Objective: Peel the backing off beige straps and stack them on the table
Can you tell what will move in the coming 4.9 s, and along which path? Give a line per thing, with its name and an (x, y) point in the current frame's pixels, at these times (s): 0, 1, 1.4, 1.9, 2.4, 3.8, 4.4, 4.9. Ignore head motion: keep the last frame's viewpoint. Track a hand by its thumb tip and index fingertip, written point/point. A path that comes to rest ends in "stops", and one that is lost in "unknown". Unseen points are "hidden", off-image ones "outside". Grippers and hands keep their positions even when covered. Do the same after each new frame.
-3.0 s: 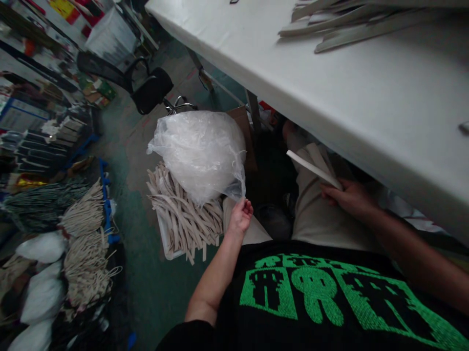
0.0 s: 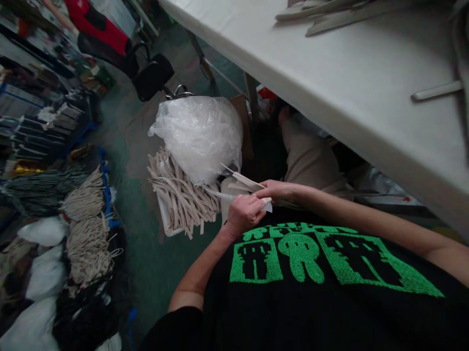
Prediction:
bunch of beige straps: (253, 185) (261, 146) (253, 153) (282, 164) (282, 170) (273, 176) (270, 169) (277, 169)
clear plastic sleeve: (233, 197) (250, 166) (248, 171) (232, 169) (230, 168) (229, 169) (228, 170) (220, 169)
beige strap: hidden hidden hidden (261, 169) (264, 176) (266, 181) (254, 177) (246, 179)
left hand: (267, 209)/(269, 207) (269, 199)/(262, 205) (266, 190)/(265, 193) (237, 169)/(237, 175) (232, 165)/(236, 170) (235, 168)/(237, 173) (259, 177)/(256, 182) (258, 182)/(259, 185)
right hand: (251, 198)/(258, 198) (260, 168)/(262, 163) (257, 174)/(257, 169) (278, 174)/(280, 186) (285, 184)/(289, 193) (281, 191)/(283, 194) (262, 180)/(270, 190) (270, 186)/(280, 193)

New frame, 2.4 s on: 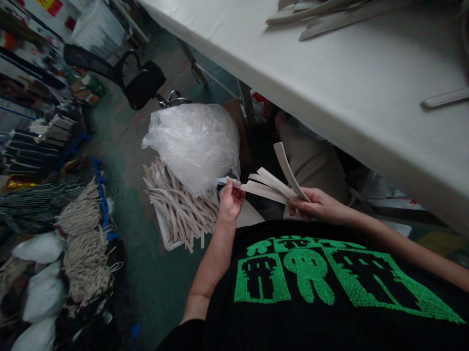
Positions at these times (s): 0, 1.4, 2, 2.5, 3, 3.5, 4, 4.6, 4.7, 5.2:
bunch of beige straps: (284, 185) (274, 189) (271, 183) (278, 184) (331, 174) (331, 172) (321, 172) (291, 166) (294, 166) (295, 162)
clear plastic sleeve: (228, 181) (227, 182) (226, 185) (218, 185) (259, 141) (274, 168) (276, 174) (274, 179) stops
beige strap: (265, 192) (267, 194) (254, 192) (246, 196) (286, 169) (295, 181) (291, 185) (281, 183) stops
left hand: (230, 178)/(234, 183) (234, 180)/(236, 186) (260, 192)/(257, 195) (259, 199)/(260, 201) (309, 187)/(305, 189) (302, 181)/(296, 187) (287, 177)/(281, 182) (282, 180)/(276, 186) (277, 177)/(271, 183) (275, 176)/(270, 181)
right hand: (289, 203)/(293, 210) (284, 206)/(287, 208) (263, 197)/(272, 205) (273, 206)/(283, 210) (322, 200)/(321, 210) (319, 198)/(320, 208) (308, 193)/(313, 202) (293, 189)/(297, 195) (295, 190)/(299, 196) (295, 185)/(299, 193)

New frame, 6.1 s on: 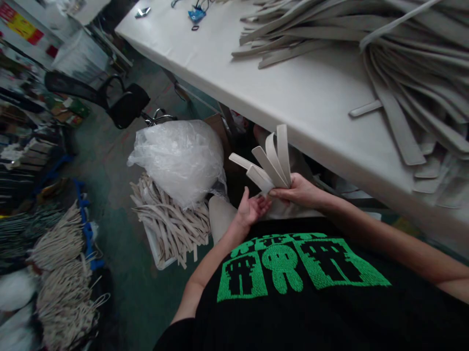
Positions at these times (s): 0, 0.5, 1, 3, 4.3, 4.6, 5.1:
bunch of beige straps: (275, 168) (298, 180) (262, 163) (267, 167) (254, 177) (239, 182) (243, 151)
clear plastic sleeve: (262, 181) (250, 207) (260, 194) (132, 228) hidden hidden hidden
beige strap: (262, 181) (250, 207) (260, 194) (132, 228) hidden hidden hidden
clear plastic sleeve: hidden hidden hidden hidden (200, 204) (236, 202) (246, 189)
beige strap: hidden hidden hidden hidden (240, 179) (224, 188) (226, 157)
left hand: (245, 188)/(264, 191) (217, 179)/(213, 175) (251, 188)/(248, 183) (127, 220)/(123, 214) (213, 212)/(212, 207) (242, 209)/(239, 196) (255, 209)/(255, 210)
right hand: (268, 197)/(274, 201) (288, 196)/(292, 211) (253, 175)/(262, 184) (260, 177)/(273, 190) (248, 187)/(252, 196) (237, 197)/(238, 202) (238, 172)/(240, 174)

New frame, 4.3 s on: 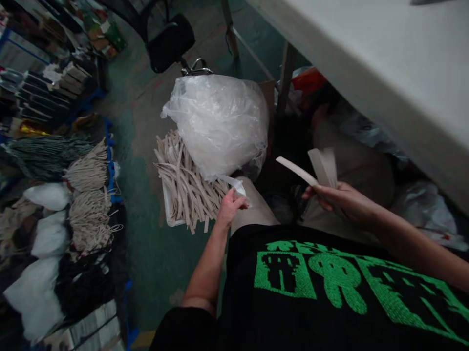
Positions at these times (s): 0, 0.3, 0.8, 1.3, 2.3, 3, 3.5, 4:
bunch of beige straps: (321, 175) (302, 175) (331, 136) (322, 132) (352, 191) (334, 187) (337, 186) (321, 175)
clear plastic sleeve: (233, 183) (284, 198) (308, 187) (304, 187) (270, 175) (272, 177) (272, 175) (282, 176)
beige strap: (299, 172) (277, 177) (301, 139) (297, 132) (316, 193) (307, 199) (307, 196) (298, 187)
left hand: (246, 197)/(243, 190) (292, 208)/(287, 190) (309, 214)/(305, 214) (312, 216)/(304, 214) (275, 173)/(276, 177) (277, 175)/(278, 178) (275, 173)/(276, 178) (295, 183)/(294, 187)
right hand: (311, 185)/(304, 196) (296, 194)/(287, 197) (309, 163)/(308, 167) (302, 156)/(302, 160) (337, 213)/(340, 227) (333, 215)/(341, 227) (337, 212)/(342, 225) (318, 201)/(322, 213)

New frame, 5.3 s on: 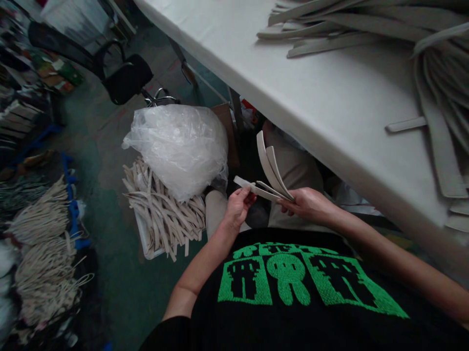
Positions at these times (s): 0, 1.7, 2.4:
bunch of beige straps: (276, 179) hidden (344, 198)
clear plastic sleeve: (245, 184) (276, 207) (276, 221)
beige strap: (260, 192) (276, 207) (276, 221)
left hand: (253, 185)/(251, 190) (264, 195)/(272, 204) (238, 177)/(237, 171)

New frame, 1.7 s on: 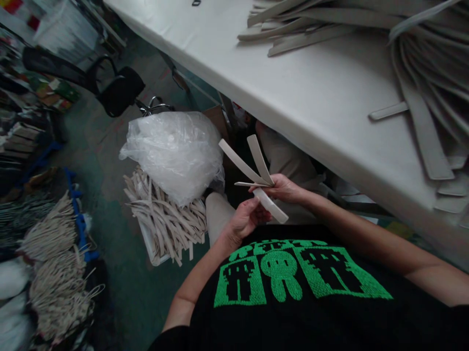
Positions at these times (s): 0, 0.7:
clear plastic sleeve: (270, 205) (272, 218)
beige strap: (270, 205) (272, 218)
left hand: (257, 194)/(266, 202) (233, 178)/(231, 172)

